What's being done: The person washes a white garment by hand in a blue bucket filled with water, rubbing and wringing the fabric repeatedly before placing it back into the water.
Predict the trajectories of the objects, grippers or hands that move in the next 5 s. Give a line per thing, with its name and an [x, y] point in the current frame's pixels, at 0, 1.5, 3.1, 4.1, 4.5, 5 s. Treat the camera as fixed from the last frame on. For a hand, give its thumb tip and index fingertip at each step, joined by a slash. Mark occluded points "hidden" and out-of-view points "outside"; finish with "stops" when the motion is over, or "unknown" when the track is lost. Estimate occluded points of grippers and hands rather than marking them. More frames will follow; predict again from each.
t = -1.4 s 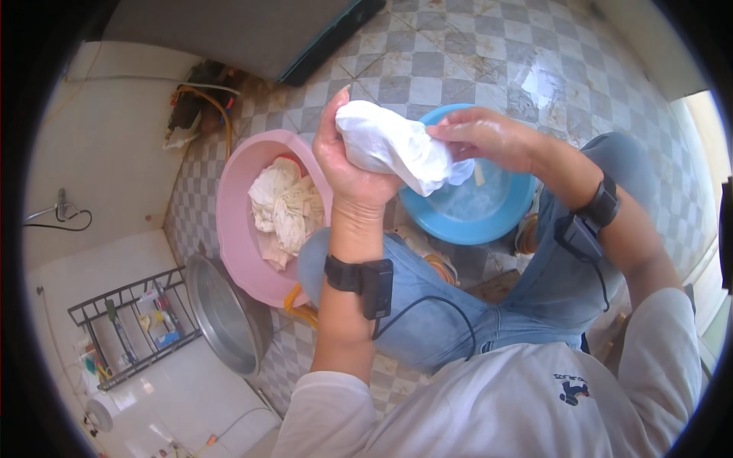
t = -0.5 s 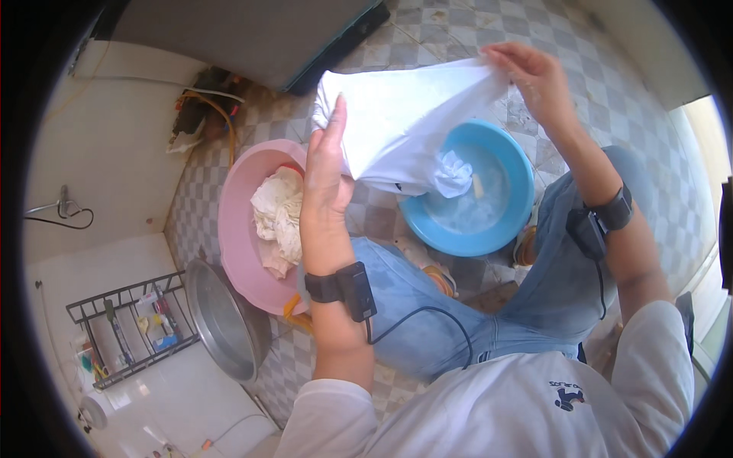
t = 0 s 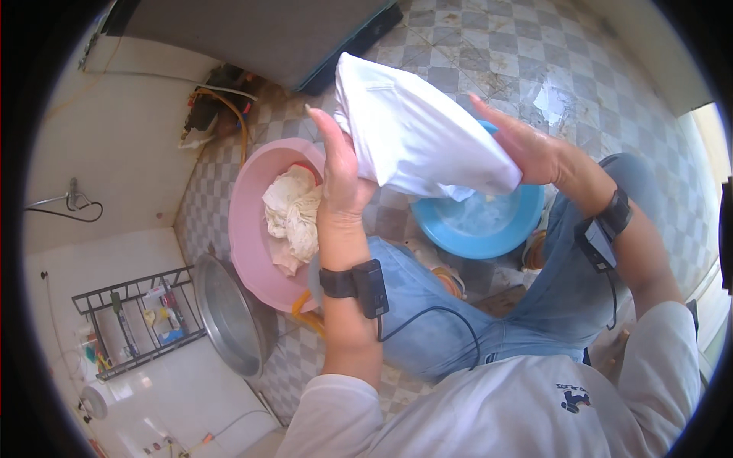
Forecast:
white garment: [421, 135] [422, 140] [452, 130] [462, 166] [457, 113] [458, 126]
left hand: [311, 108]/[370, 84] [395, 107]/[422, 127] [433, 120]/[455, 115] [440, 117]/[457, 110] [359, 82]/[407, 73] [441, 130]/[428, 122]
right hand: [475, 104]/[454, 137] [403, 169]/[423, 165] [423, 148]/[431, 145] [440, 121]/[449, 118] [503, 35]/[497, 42] [449, 73]/[440, 69]

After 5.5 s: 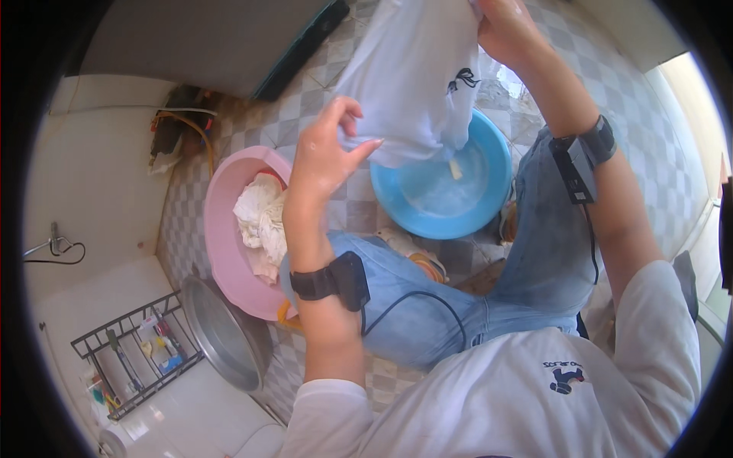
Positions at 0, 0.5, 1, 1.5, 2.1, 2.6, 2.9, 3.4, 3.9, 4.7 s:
white garment: [412, 82] [396, 106] [332, 140] [323, 154] [359, 116] [427, 104] [405, 90] [385, 149] [409, 146] [375, 111]
left hand: [381, 144]/[359, 118] [356, 121]/[363, 127] [226, 134]/[274, 93] [231, 156]/[265, 114] [277, 114]/[272, 102] [405, 126]/[434, 129] [345, 101]/[361, 93] [366, 108]/[404, 108] [382, 99]/[405, 93] [291, 99]/[323, 85]
right hand: outside outside/[382, 6] [410, 94]/[420, 122] [385, 111]/[382, 141] [442, 27]/[431, 30] [450, 8]/[437, 6] [468, 8]/[459, 7] [365, 198]/[371, 178] [372, 109]/[388, 111] [417, 48]/[415, 74]

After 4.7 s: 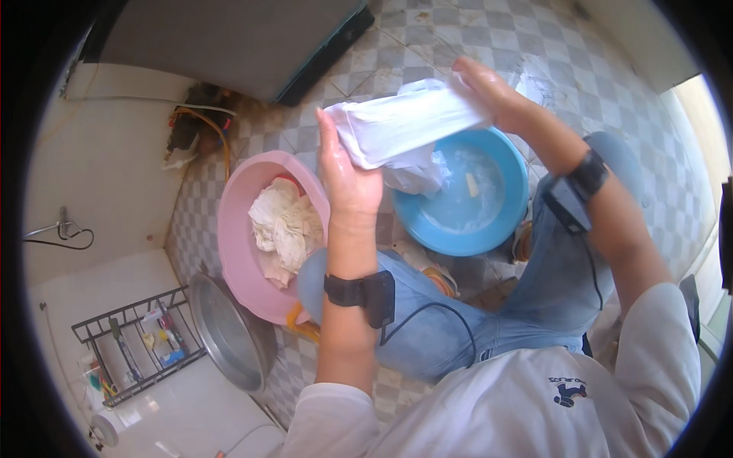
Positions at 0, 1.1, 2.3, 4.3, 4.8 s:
white garment: [403, 128] [428, 166] [412, 167] [402, 152] [444, 157]
left hand: [322, 111]/[354, 99] [412, 135]/[432, 122] [402, 132]/[433, 135] [418, 132]/[436, 126] [427, 125]/[448, 118]
right hand: [446, 67]/[442, 93] [401, 137]/[419, 138] [396, 176]/[403, 171] [396, 155]/[398, 146] [418, 104]/[427, 97]

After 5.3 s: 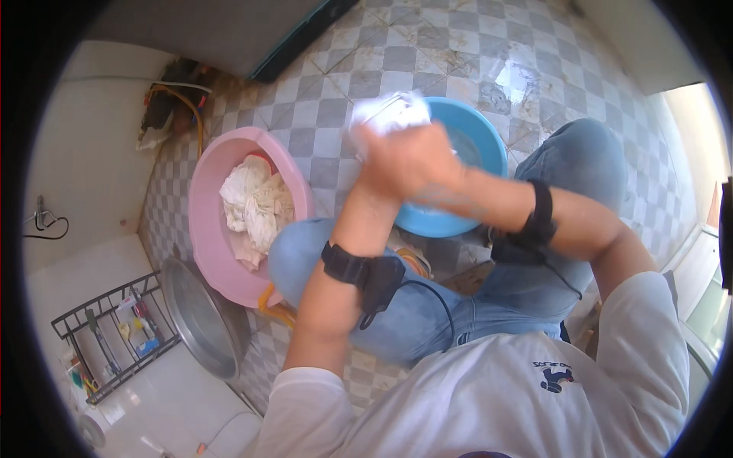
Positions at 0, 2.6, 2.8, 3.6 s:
white garment: [392, 114] [403, 131] [408, 144] [405, 121]
left hand: [414, 121]/[427, 113] [406, 122]/[432, 119] [408, 115]/[417, 108] [350, 95]/[368, 81]
right hand: [376, 135]/[366, 119] [379, 160]/[361, 145] [390, 116]/[375, 95] [407, 64]/[409, 102]

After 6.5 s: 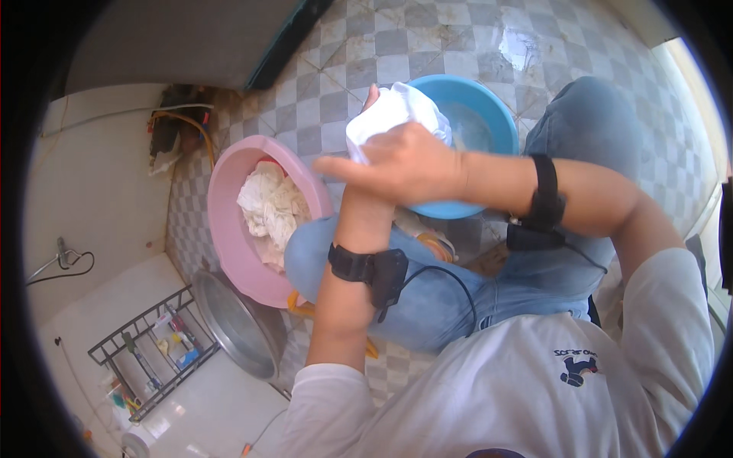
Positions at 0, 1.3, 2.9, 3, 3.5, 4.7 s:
white garment: [399, 114] [382, 110] [334, 124] [414, 144] [354, 120] [412, 134]
left hand: [369, 103]/[402, 99] [370, 98]/[380, 92] [321, 82]/[346, 78] [363, 86]/[389, 77] [353, 105]/[377, 84] [373, 95]/[405, 84]
right hand: [367, 147]/[328, 137] [343, 139]/[320, 127] [344, 50]/[355, 75] [340, 75]/[375, 88] [344, 108]/[371, 113] [363, 90]/[391, 96]

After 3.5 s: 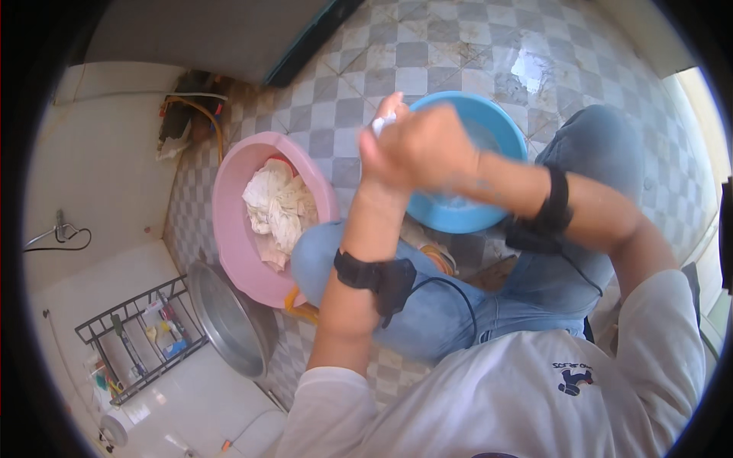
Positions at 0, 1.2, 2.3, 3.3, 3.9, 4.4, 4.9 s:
white garment: [385, 124] [437, 144] [396, 142] [398, 138] [420, 116] [416, 114] [367, 138]
left hand: [385, 109]/[410, 91] [403, 101]/[435, 95] [413, 120]/[423, 101] [370, 107]/[413, 100] [358, 77]/[394, 67] [345, 72]/[382, 65] [319, 93]/[336, 98]
right hand: [377, 110]/[402, 118] [395, 96]/[421, 105] [371, 178]/[404, 172] [383, 137]/[420, 138] [423, 51]/[429, 74] [419, 39]/[402, 52] [460, 126]/[462, 125]

